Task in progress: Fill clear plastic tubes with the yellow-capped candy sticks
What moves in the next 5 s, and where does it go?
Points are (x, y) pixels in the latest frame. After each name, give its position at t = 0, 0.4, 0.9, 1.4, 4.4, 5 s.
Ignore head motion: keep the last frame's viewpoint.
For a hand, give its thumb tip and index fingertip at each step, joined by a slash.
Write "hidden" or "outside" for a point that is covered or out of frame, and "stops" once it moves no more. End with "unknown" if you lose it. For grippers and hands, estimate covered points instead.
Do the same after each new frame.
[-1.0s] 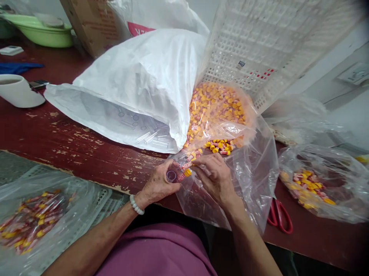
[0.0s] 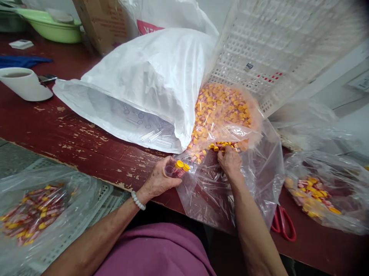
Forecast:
bunch of clear plastic tubes: (175, 169) (180, 175) (178, 173) (179, 171) hidden hidden
yellow-capped candy stick: hidden (189, 166) (181, 166) hidden hidden hidden
left hand: (181, 179)/(178, 168) (182, 183)/(183, 175) (180, 183)/(184, 173) (182, 184)/(184, 171) (15, 182)/outside (133, 117)/(128, 115)
right hand: (221, 150)/(222, 149) (193, 171)/(185, 162) (191, 181)/(187, 159) (222, 148)/(223, 147) (151, 141)/(139, 136) (155, 141)/(142, 131)

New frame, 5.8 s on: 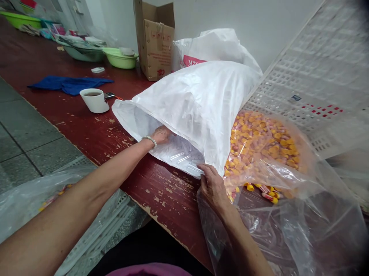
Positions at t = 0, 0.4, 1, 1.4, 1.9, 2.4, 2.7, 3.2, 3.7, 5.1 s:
bunch of clear plastic tubes: hidden hidden hidden (168, 153) (169, 158) (169, 164) (175, 174) (172, 170) (177, 172) (200, 210)
left hand: (166, 139)/(175, 136) (165, 138)/(174, 137) (162, 145)/(167, 140) (169, 161)/(173, 143) (172, 160)/(171, 154) (172, 164)/(176, 154) (183, 185)/(187, 164) (184, 179)/(180, 165) (188, 183)/(185, 167) (207, 224)/(213, 207)
right hand: (206, 176)/(196, 166) (185, 158)/(176, 153) (181, 154)/(179, 146) (168, 157)/(170, 148) (175, 161)/(171, 156) (179, 167)/(175, 153) (175, 182)/(185, 157) (214, 195)/(212, 175) (216, 181)/(216, 172) (247, 219)/(257, 206)

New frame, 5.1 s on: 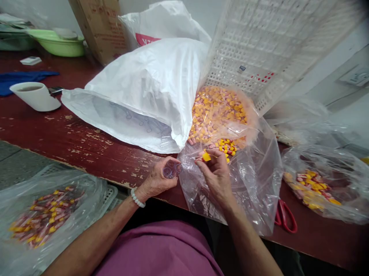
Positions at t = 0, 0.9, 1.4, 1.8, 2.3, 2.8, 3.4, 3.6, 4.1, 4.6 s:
bunch of clear plastic tubes: (170, 169) (178, 171) (175, 168) (174, 170) (179, 173) (182, 175) (180, 168) (182, 172) (186, 180) (181, 173)
yellow-capped candy stick: (205, 156) (181, 168) (178, 167) (177, 168) (183, 171) (186, 171) (184, 167) (188, 174) hidden hidden
yellow-capped candy stick: hidden hidden hidden (213, 160) (196, 164) hidden hidden hidden hidden hidden
yellow-capped candy stick: hidden hidden hidden hidden hidden hidden (224, 160) (224, 157) (192, 183) hidden
left hand: (177, 178)/(180, 165) (181, 184)/(184, 171) (184, 182)/(185, 164) (183, 182)/(185, 164) (182, 190)/(188, 173) (183, 193)/(192, 177) (182, 181)/(186, 167) (181, 181)/(190, 167) (185, 188)/(195, 175) (180, 182)/(188, 168)
right hand: (200, 162)/(208, 152) (172, 191)/(178, 167) (217, 160)/(214, 155) (218, 161)/(217, 158) (202, 173)/(193, 160) (197, 183)/(188, 165) (223, 159)/(225, 157) (223, 158)/(226, 155) (199, 181)/(192, 167) (218, 157)/(220, 154)

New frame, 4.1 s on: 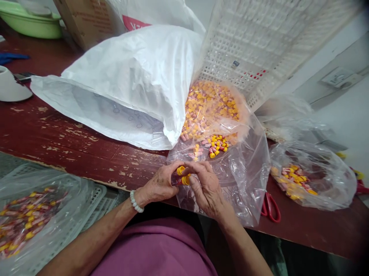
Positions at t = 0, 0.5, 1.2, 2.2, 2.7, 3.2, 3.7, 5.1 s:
bunch of clear plastic tubes: (178, 177) (173, 170) (178, 171) (158, 169) (42, 191) hidden hidden hidden
left hand: (177, 185)/(188, 172) (172, 179)/(180, 165) (178, 178)/(184, 161) (167, 187)/(175, 167) (59, 201)/(61, 183) unknown
right hand: (191, 178)/(184, 164) (211, 153)/(213, 150) (184, 175)/(179, 160) (160, 185)/(162, 159) (132, 188)/(134, 162) (155, 138)/(149, 130) (158, 139)/(151, 130) (149, 136)/(142, 133)

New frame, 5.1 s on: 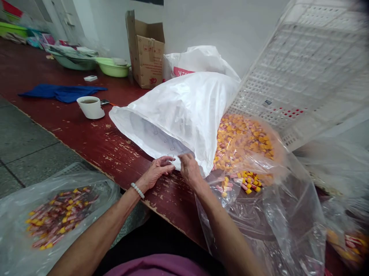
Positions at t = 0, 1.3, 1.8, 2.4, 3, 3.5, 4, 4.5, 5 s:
bunch of clear plastic tubes: (167, 163) (152, 160) (162, 161) (182, 176) (184, 179) (182, 178) (188, 184) (205, 200) (208, 205)
yellow-capped candy stick: hidden hidden hidden hidden hidden hidden hidden (238, 200) (215, 202)
left hand: (175, 167)/(175, 161) (159, 159)/(158, 153) (168, 165)/(164, 154) (185, 191)/(187, 174) (194, 189)/(190, 175) (192, 189)/(189, 175) (199, 196)/(196, 180) (212, 212)/(214, 198) (214, 221)/(218, 208)
right hand: (183, 160)/(176, 156) (178, 152)/(178, 149) (172, 168)/(175, 162) (186, 180)/(186, 167) (243, 191)/(241, 191) (230, 190)/(228, 182) (245, 208)/(242, 199) (235, 197)/(234, 190) (237, 207)/(226, 199)

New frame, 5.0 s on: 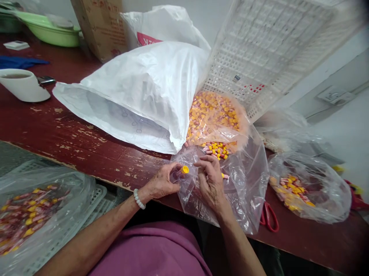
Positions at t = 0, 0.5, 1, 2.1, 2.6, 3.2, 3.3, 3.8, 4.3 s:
bunch of clear plastic tubes: (178, 174) (173, 168) (180, 174) (178, 173) (180, 177) (177, 172) (178, 172) (178, 174) (174, 173)
yellow-capped candy stick: (184, 170) (178, 165) (186, 170) (183, 176) hidden hidden hidden hidden hidden
yellow-capped candy stick: (225, 176) (221, 175) (194, 169) (184, 168) hidden hidden hidden hidden hidden
yellow-capped candy stick: hidden hidden hidden (200, 159) (184, 180) hidden hidden hidden hidden
yellow-capped candy stick: hidden hidden hidden hidden hidden (211, 158) (196, 163) (178, 172) hidden
left hand: (183, 186)/(187, 175) (179, 180)/(180, 168) (181, 185)/(186, 173) (178, 185)/(185, 172) (179, 187)/(185, 177) (178, 185)/(182, 174) (178, 185)/(184, 173) (177, 185)/(181, 177) (175, 190)/(179, 181)
right hand: (202, 171)/(192, 166) (220, 175)/(216, 167) (197, 170)/(197, 164) (204, 160)/(202, 154) (186, 175)/(184, 169) (208, 160)/(207, 157) (197, 166)/(194, 161) (189, 182)/(177, 172) (169, 194)/(181, 160)

